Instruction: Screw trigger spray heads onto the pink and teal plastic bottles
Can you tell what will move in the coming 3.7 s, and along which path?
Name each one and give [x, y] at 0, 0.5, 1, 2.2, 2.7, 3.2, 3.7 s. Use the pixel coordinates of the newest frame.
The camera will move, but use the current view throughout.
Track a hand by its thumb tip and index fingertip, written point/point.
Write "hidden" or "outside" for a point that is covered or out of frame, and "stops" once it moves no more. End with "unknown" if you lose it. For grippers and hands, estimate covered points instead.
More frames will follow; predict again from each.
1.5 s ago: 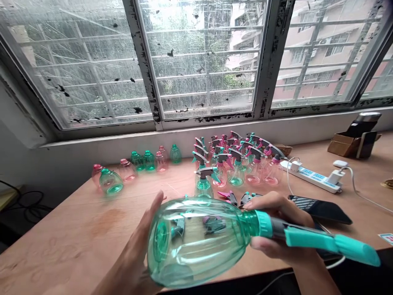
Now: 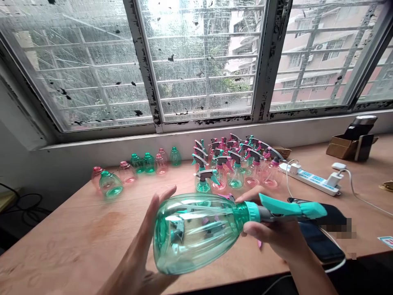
translucent teal plastic bottle: [196, 232] [193, 231] [193, 231] [204, 232] [208, 239] [204, 234] [206, 231]
teal and grey trigger spray head: [284, 211] [279, 212] [280, 211] [292, 203] [298, 202] [293, 202] [291, 199]
left hand: [183, 263]/[158, 196] [177, 251]/[157, 198] unknown
right hand: [240, 228]/[241, 213] [236, 229]/[237, 212] [236, 228]/[238, 215] [252, 216]/[244, 201] [262, 212]/[243, 200] [252, 214]/[245, 200] [253, 209]/[247, 197]

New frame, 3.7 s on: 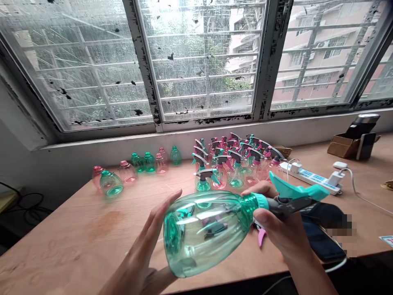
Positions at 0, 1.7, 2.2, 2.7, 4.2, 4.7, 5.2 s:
translucent teal plastic bottle: [206, 231] [199, 235] [196, 237] [194, 235] [193, 234] [191, 226] [190, 227]
teal and grey trigger spray head: [292, 199] [285, 206] [285, 211] [284, 210] [280, 207] [274, 207] [278, 210]
left hand: [180, 257]/[165, 205] [166, 246]/[150, 204] [171, 252]/[157, 208] [176, 253]/[166, 204] unknown
right hand: [253, 209]/[247, 197] [242, 220]/[241, 206] [239, 228]/[240, 212] [240, 227]/[240, 212] [241, 226]/[242, 218] [231, 226]/[238, 217] [235, 232]/[237, 217]

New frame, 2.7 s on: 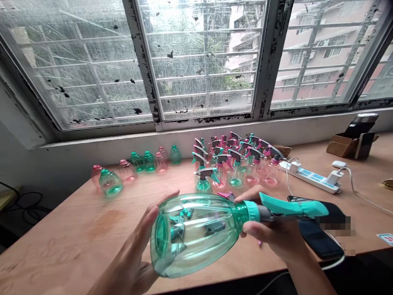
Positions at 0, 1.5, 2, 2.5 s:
translucent teal plastic bottle: [195, 234] [194, 233] [191, 225] [190, 226]
teal and grey trigger spray head: [285, 209] [281, 206] [274, 206] [278, 209]
right hand: [240, 226]/[241, 211] [241, 225]/[242, 217] [231, 225]/[239, 216] [236, 231]/[238, 216]

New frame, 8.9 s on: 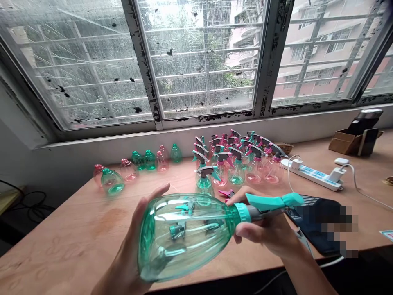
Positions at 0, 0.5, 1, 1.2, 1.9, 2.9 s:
translucent teal plastic bottle: [185, 234] [184, 229] [188, 221] [194, 229] [210, 242] [208, 241]
teal and grey trigger spray head: [268, 206] [265, 203] [261, 198] [247, 211] [248, 229] [247, 228]
right hand: [233, 232]/[231, 209] [231, 230]/[229, 204] [231, 218]/[225, 205] [223, 225]/[224, 231] [231, 236]/[232, 239] [232, 235]/[231, 236]

